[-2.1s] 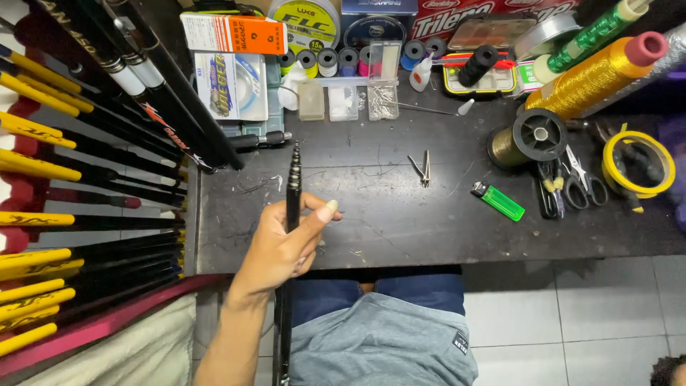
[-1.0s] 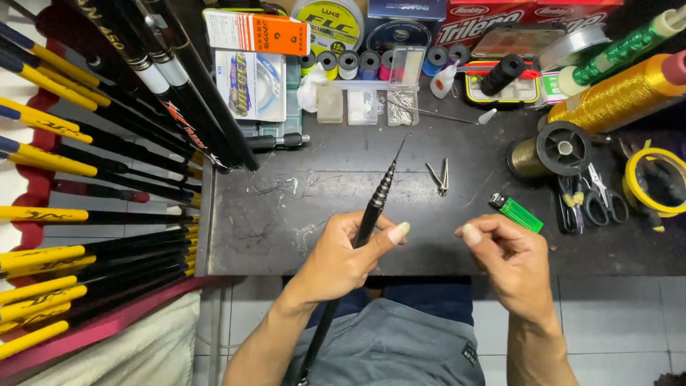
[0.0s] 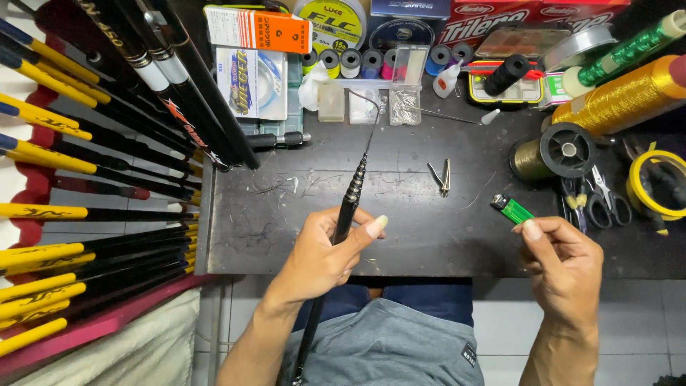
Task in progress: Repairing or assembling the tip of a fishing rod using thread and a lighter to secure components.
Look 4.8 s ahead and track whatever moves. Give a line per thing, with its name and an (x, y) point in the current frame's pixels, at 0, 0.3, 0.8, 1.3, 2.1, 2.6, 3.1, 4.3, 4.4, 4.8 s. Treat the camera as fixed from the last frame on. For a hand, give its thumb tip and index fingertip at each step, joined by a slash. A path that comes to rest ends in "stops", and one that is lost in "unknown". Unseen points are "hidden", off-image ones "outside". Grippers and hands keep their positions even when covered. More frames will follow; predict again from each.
black telescopic fishing rod: (331, 263) (332, 266) (374, 267) (366, 264) (402, 264) (402, 265) (401, 262) (396, 270) stops
left hand: (381, 223)/(378, 243) (383, 230)/(380, 250) (427, 246)/(424, 266) (421, 239)/(408, 253) (438, 249)/(426, 228) (435, 251)/(418, 222) (436, 250)/(430, 215) (420, 221)/(428, 250) (420, 221)/(428, 249) (417, 223)/(432, 241)
right hand: (528, 225)/(518, 235) (524, 233)/(517, 233) (446, 266)/(421, 241) (494, 239)/(492, 245) (454, 237)/(453, 241) (451, 237)/(450, 239) (457, 241)/(460, 235) (483, 269)/(489, 217) (479, 270)/(486, 216) (454, 254)/(446, 217)

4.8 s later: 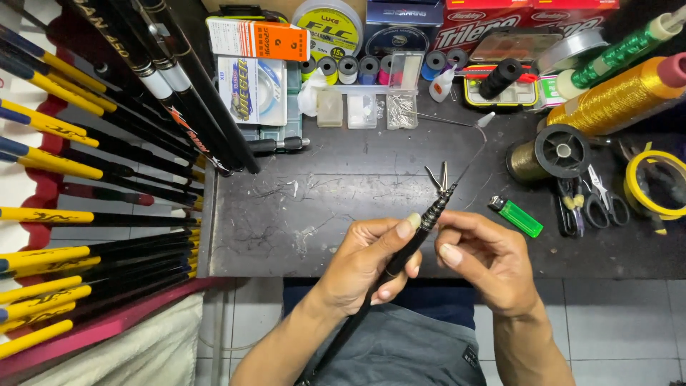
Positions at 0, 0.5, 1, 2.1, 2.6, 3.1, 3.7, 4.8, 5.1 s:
black telescopic fishing rod: (390, 270) (392, 267) (393, 268) (398, 255) (405, 235) (413, 230) (420, 229) (423, 233) (424, 234)
left hand: (409, 222)/(424, 240) (411, 216)/(422, 238) (401, 206)/(422, 210) (417, 211)/(416, 204) (421, 198)/(425, 192) (427, 188)/(432, 182) (431, 189)/(436, 186) (441, 199)/(444, 199) (445, 199)/(445, 201)
right hand: (447, 252)/(438, 216) (433, 235)/(429, 222) (434, 224)/(425, 212) (436, 209)/(430, 209) (439, 201)/(432, 199) (443, 193)/(434, 187) (455, 199)/(448, 186) (474, 215)/(475, 212) (479, 216)/(479, 213)

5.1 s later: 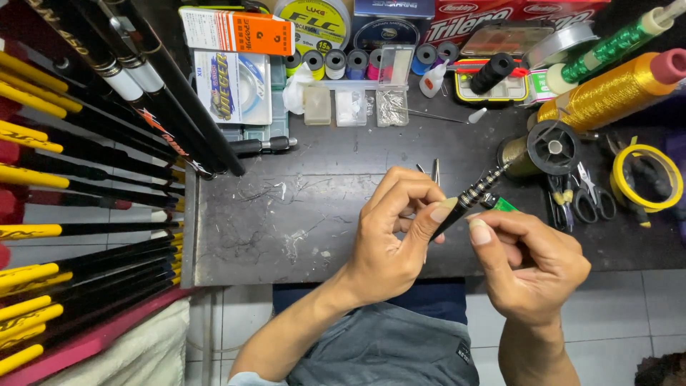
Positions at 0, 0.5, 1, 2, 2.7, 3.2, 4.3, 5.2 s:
black telescopic fishing rod: (423, 244) (426, 245) (428, 246) (430, 252) (423, 250) (391, 259) (388, 273) (394, 270)
left hand: (445, 208)/(444, 209) (448, 206)/(446, 205) (447, 211)/(447, 208) (451, 214)/(450, 206) (455, 233)/(459, 210) (422, 239)/(419, 215) (410, 245)/(419, 211) (430, 240)/(428, 216)
right hand: (477, 221)/(477, 218) (479, 224)/(480, 218) (484, 228)/(479, 224) (476, 223)/(477, 213) (474, 212)/(477, 208) (471, 229)/(467, 222) (506, 246)/(504, 246) (509, 256)/(509, 257)

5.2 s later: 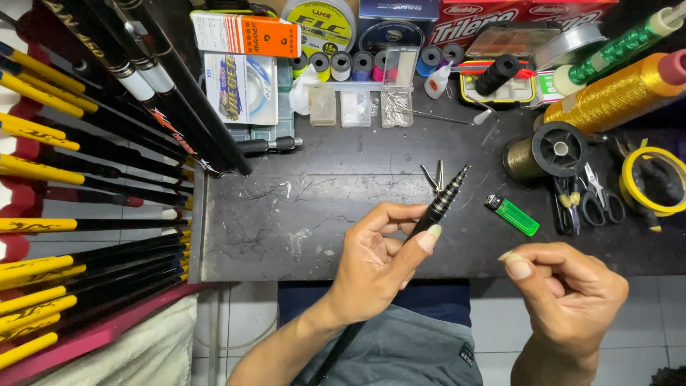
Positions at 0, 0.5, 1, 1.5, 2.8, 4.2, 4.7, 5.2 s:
left hand: (430, 238)/(429, 215) (436, 236)/(431, 216) (432, 237)/(430, 217) (436, 245)/(437, 220) (435, 249)/(445, 243) (446, 242)/(437, 241) (454, 258)/(437, 246) (442, 254)/(441, 261)

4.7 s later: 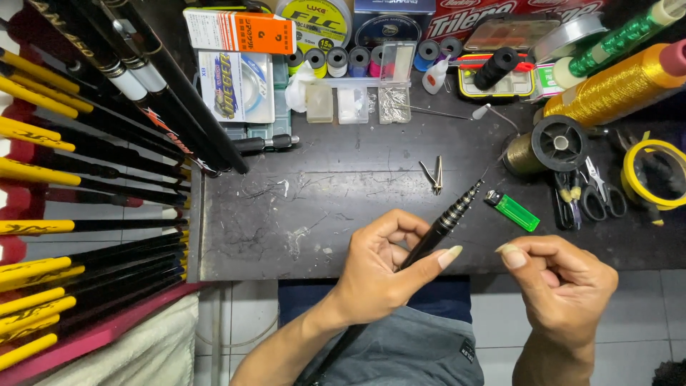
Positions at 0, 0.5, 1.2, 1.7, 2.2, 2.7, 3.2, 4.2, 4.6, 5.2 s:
left hand: (452, 255)/(434, 244) (439, 251)/(438, 259) (421, 234)/(447, 250) (431, 242)/(445, 258) (435, 246)/(430, 261) (429, 242)/(422, 260) (435, 250)/(423, 258) (454, 259)/(451, 233) (462, 256)/(456, 249) (459, 247)/(448, 254)
right hand: (507, 248)/(507, 249) (506, 245)/(506, 248) (516, 244)/(513, 245) (512, 243)/(509, 245) (511, 244)/(509, 245) (512, 243)/(510, 244) (509, 243)/(506, 244) (499, 243)/(498, 247) (497, 243)/(496, 249) (489, 252)/(490, 256)

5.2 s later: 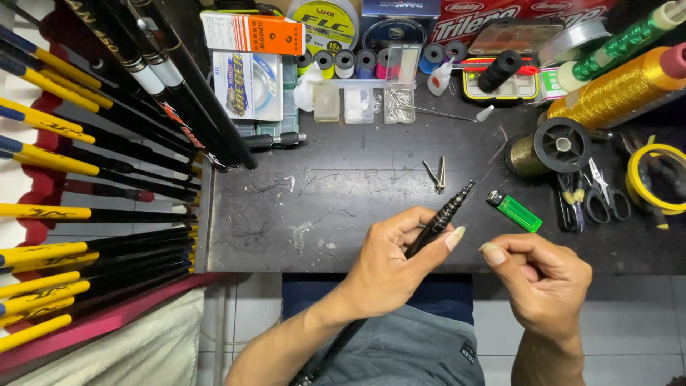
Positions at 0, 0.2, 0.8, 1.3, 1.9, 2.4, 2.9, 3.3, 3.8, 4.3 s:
black telescopic fishing rod: (397, 268) (395, 268) (391, 268) (380, 271) (370, 262) (370, 256) (376, 259) stops
metal nail clipper: (438, 176) (438, 176) (438, 176) (438, 176) (439, 173) (457, 173) (458, 230) (455, 229) (449, 234) (449, 234)
left hand: (457, 238)/(446, 245) (455, 234)/(446, 243) (431, 234)/(441, 237) (435, 234)/(433, 238) (426, 216)/(427, 219) (426, 217)/(426, 219) (432, 222)/(430, 226) (435, 224)/(434, 227) stops
right hand: (488, 246)/(488, 251) (498, 240)/(497, 237) (424, 222)/(425, 214) (427, 228)/(416, 224) (438, 182)/(450, 166) (455, 178)/(458, 185) (457, 256)/(499, 224) (449, 258)/(498, 230) (444, 263)/(486, 236) (442, 262)/(486, 235)

